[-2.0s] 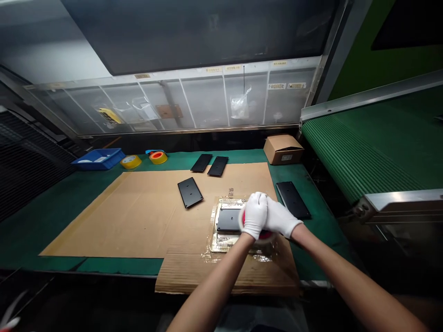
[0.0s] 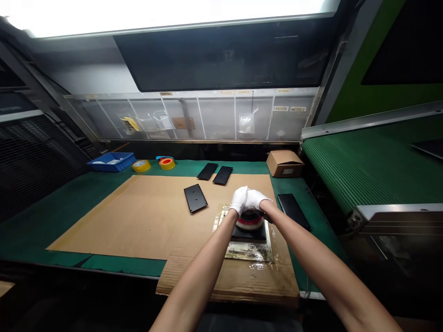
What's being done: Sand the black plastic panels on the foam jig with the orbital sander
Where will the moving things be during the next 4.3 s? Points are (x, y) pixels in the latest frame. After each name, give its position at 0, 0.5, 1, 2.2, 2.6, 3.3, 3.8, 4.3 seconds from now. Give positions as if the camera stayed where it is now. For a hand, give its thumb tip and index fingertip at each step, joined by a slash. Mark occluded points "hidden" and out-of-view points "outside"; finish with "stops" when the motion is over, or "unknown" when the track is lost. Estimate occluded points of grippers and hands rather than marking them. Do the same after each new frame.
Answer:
orbital sander with red and white pad: (250, 217) (254, 219) (258, 221) (266, 223) (255, 221) (226, 225) (230, 232) (239, 231)

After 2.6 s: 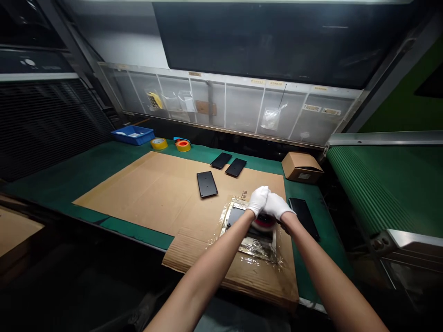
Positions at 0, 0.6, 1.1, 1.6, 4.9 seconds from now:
orbital sander with red and white pad: (264, 219) (235, 216) (238, 224) (248, 225) (261, 234)
left hand: (266, 189)/(269, 195) (230, 188)/(235, 192) (232, 195)/(239, 199) (243, 200)/(250, 204) (275, 217)/(279, 225)

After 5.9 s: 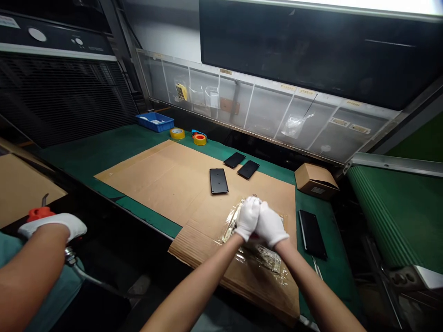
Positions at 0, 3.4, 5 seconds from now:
orbital sander with red and white pad: (255, 230) (264, 204) (284, 209)
black plastic panel: (256, 227) (256, 227) (219, 235)
left hand: (257, 201)/(262, 207) (254, 190)/(257, 188) (195, 215)/(227, 214)

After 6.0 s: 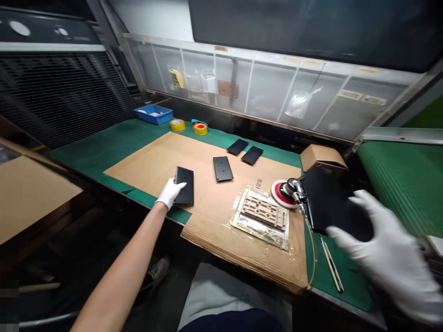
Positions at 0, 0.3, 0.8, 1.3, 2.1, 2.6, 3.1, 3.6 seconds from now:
black plastic panel: hidden (274, 228) (261, 256) (250, 265) (245, 269) (242, 271) (252, 215) hidden
metal utility knife: (332, 264) (332, 264) (333, 257) (321, 264) (286, 283) (294, 302) (335, 260) hidden
left hand: (187, 184)/(181, 179) (241, 218)/(235, 198) (278, 271)/(277, 248) (252, 265)/(277, 265) unknown

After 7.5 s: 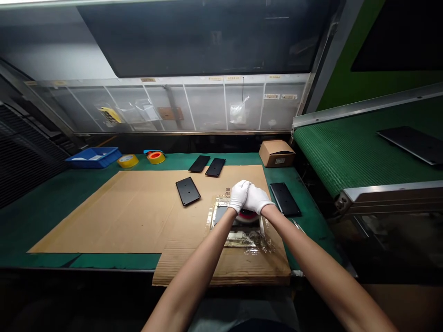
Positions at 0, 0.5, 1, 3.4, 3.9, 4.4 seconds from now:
orbital sander with red and white pad: hidden (255, 214) (250, 225) hidden (226, 207) (225, 231)

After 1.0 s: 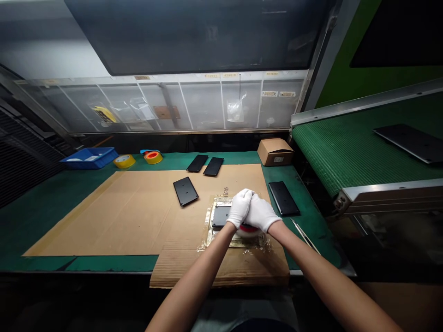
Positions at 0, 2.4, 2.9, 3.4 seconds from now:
orbital sander with red and white pad: (248, 224) hidden (224, 207) (223, 230)

